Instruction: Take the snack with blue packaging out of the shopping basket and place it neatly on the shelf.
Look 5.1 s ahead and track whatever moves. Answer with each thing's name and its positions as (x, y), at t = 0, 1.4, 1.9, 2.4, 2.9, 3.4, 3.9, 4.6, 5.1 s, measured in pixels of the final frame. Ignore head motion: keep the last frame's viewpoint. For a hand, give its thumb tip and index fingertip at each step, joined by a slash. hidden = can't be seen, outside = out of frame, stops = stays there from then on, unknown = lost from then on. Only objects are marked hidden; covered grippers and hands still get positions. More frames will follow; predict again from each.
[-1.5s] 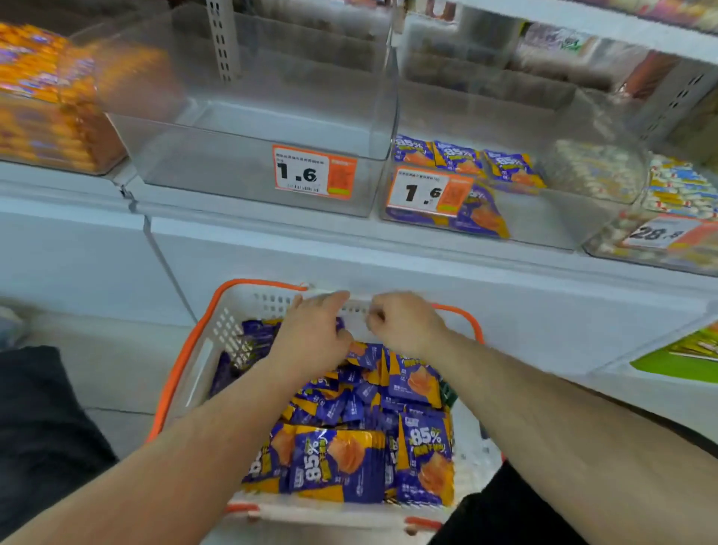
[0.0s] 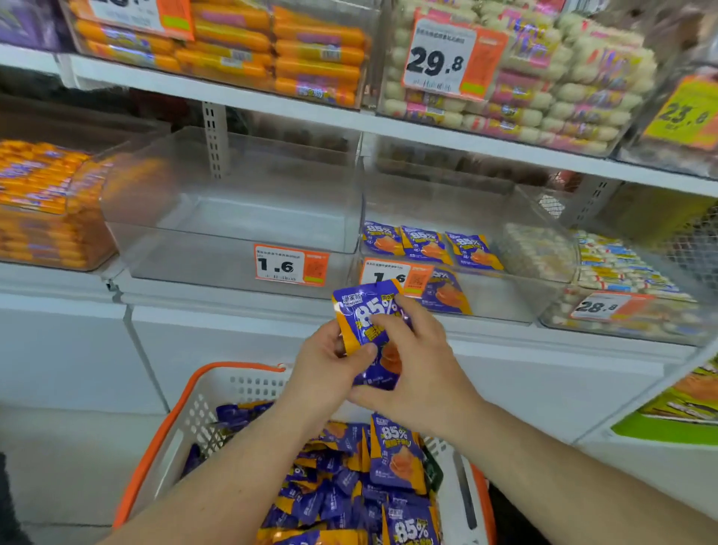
blue and orange snack packet: (372, 328) (494, 295) stops
blue and orange snack packet: hidden hidden hidden outside (313, 430) (349, 295) (414, 207) (383, 241) (384, 240)
left hand: (369, 348)/(373, 326) (414, 310)/(427, 249) (329, 424)/(322, 373) (287, 473)/(293, 442) (280, 408)/(261, 396) (344, 309)/(350, 288) (372, 201)/(357, 190) (368, 201)/(365, 205) (369, 202)/(362, 207)
right hand: (347, 390)/(368, 311) (475, 284)/(476, 280) (364, 415)/(370, 421) outside/(326, 523) (332, 427)/(326, 429) (317, 355)/(358, 298) (405, 210)/(423, 208) (360, 220)/(376, 234) (382, 195)/(389, 208)

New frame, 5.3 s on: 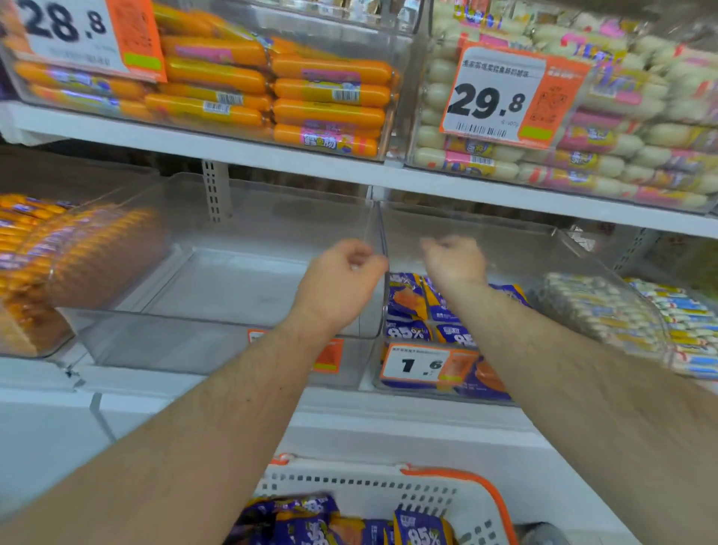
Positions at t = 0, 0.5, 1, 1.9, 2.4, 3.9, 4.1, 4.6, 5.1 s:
blue and orange snack packet: hidden hidden outside (365, 432) (489, 280) (456, 298) stops
left hand: (381, 253)/(379, 248) (309, 535)/(316, 538) outside (358, 470)/(359, 434) (412, 275)/(396, 237) (400, 266)/(414, 256) (375, 394)/(397, 378) outside outside
right hand: (427, 239)/(426, 252) outside outside (339, 532)/(370, 425) (466, 306)/(497, 288) (451, 273)/(449, 279) (409, 391)/(407, 387) outside outside

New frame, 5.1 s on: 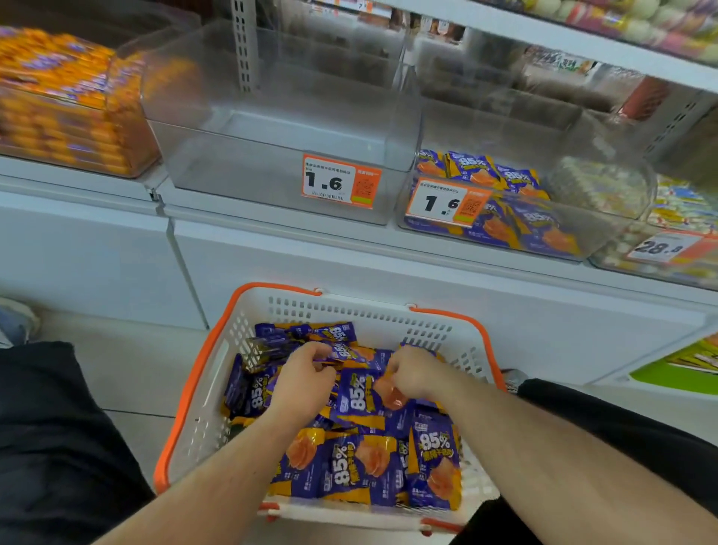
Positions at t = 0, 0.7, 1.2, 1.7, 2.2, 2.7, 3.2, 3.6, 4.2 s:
blue and orange snack packet: (368, 396) (418, 206) (528, 159) (511, 189) (519, 187) (521, 179) stops
blue and orange snack packet: hidden hidden hidden hidden hidden hidden (437, 466) (433, 471) (380, 323)
left hand: (329, 363)/(331, 345) (422, 212)/(425, 189) (473, 159)/(477, 124) (463, 181)/(455, 156) (456, 180)/(460, 170) (478, 205)/(482, 185) (370, 356)/(376, 346) (364, 373)/(370, 364) (380, 339)/(390, 325)
right hand: (401, 382)/(400, 391) (403, 251)/(427, 204) (526, 157)/(543, 146) (499, 167)/(516, 177) (504, 163)/(519, 165) (497, 187)/(488, 180) (420, 417)/(429, 408) (413, 425)/(421, 438) (376, 285)/(403, 310)

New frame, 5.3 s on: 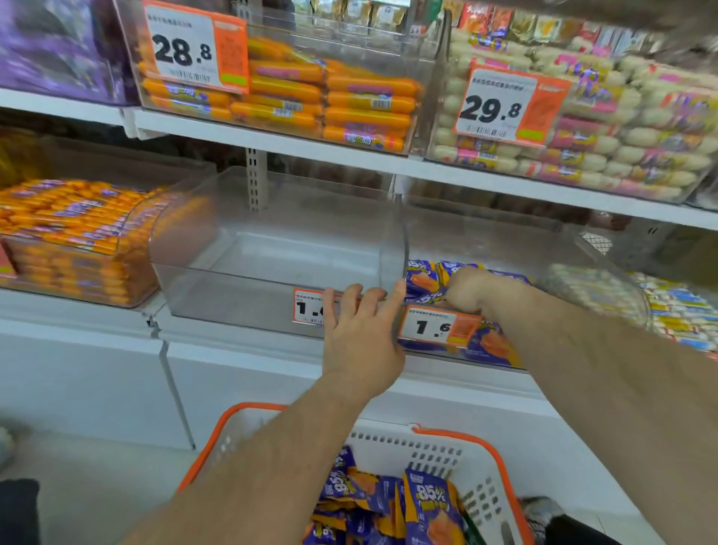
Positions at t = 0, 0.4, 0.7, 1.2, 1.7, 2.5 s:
blue and orange snack packet: hidden hidden hidden (431, 527) (432, 513) (427, 524)
left hand: (392, 351)/(396, 286) (398, 338)/(399, 276) (398, 332)/(400, 271) (389, 445)/(385, 368) (365, 511)/(372, 489) (350, 535)/(362, 531)

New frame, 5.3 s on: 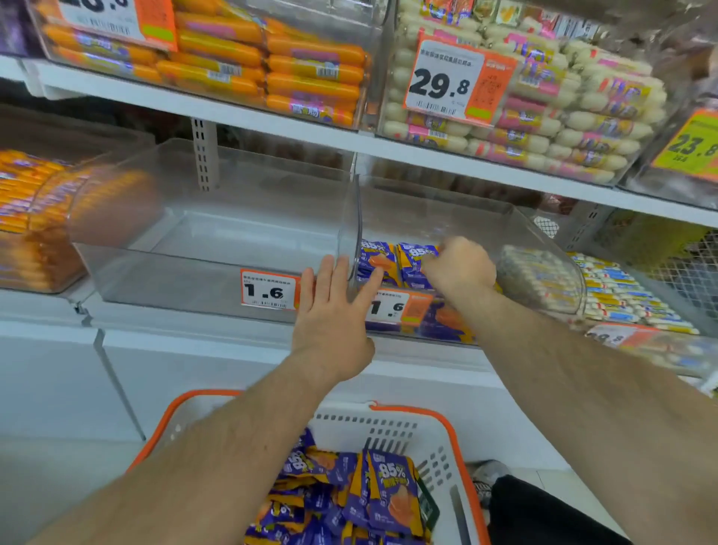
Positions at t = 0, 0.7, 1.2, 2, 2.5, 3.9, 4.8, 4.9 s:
blue and orange snack packet: (393, 492) (388, 496) (380, 534) (467, 286) (486, 270) (498, 317) (498, 325) (498, 325)
left hand: (368, 327)/(377, 256) (328, 524)/(333, 488) outside/(382, 526) (425, 356)/(453, 296) (405, 334)/(418, 289) (399, 343)/(416, 287) (299, 494)/(317, 466) (293, 505)/(309, 480)
right hand: (431, 262)/(437, 268) outside (361, 481)/(369, 492) (426, 277)/(459, 260) (465, 278)/(490, 246) (477, 281)/(477, 292) (342, 482)/(355, 488) (339, 514)/(363, 517)

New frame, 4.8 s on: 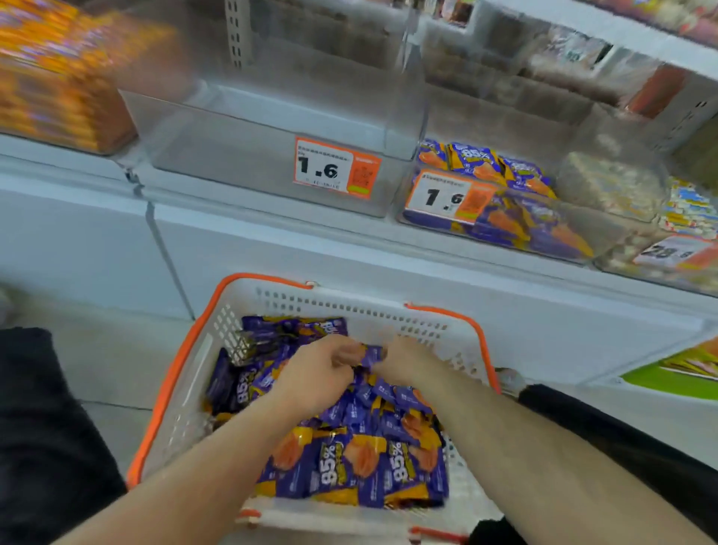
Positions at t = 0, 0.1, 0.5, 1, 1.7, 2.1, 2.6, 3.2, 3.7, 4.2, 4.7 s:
blue and orange snack packet: (418, 372) (418, 372) (414, 376) (411, 374) (417, 266) (509, 138) (443, 124) (432, 152) stops
left hand: (345, 364)/(360, 345) (339, 372)/(353, 354) (334, 385)/(346, 368) (327, 390)/(338, 376) (386, 280)/(403, 253) (473, 99)/(481, 83) (433, 158)/(435, 72) (434, 162)/(429, 69) (438, 136)/(426, 74) (345, 323)/(348, 295) (330, 366)/(331, 340)
right hand: (377, 364)/(390, 369) (371, 390)/(391, 395) (379, 401)/(404, 384) (373, 395)/(426, 382) (376, 308)/(432, 251) (465, 183)/(522, 134) (424, 124)/(447, 138) (416, 153)/(429, 161) (441, 100)/(435, 108) (381, 322)/(383, 335) (384, 438)/(381, 434)

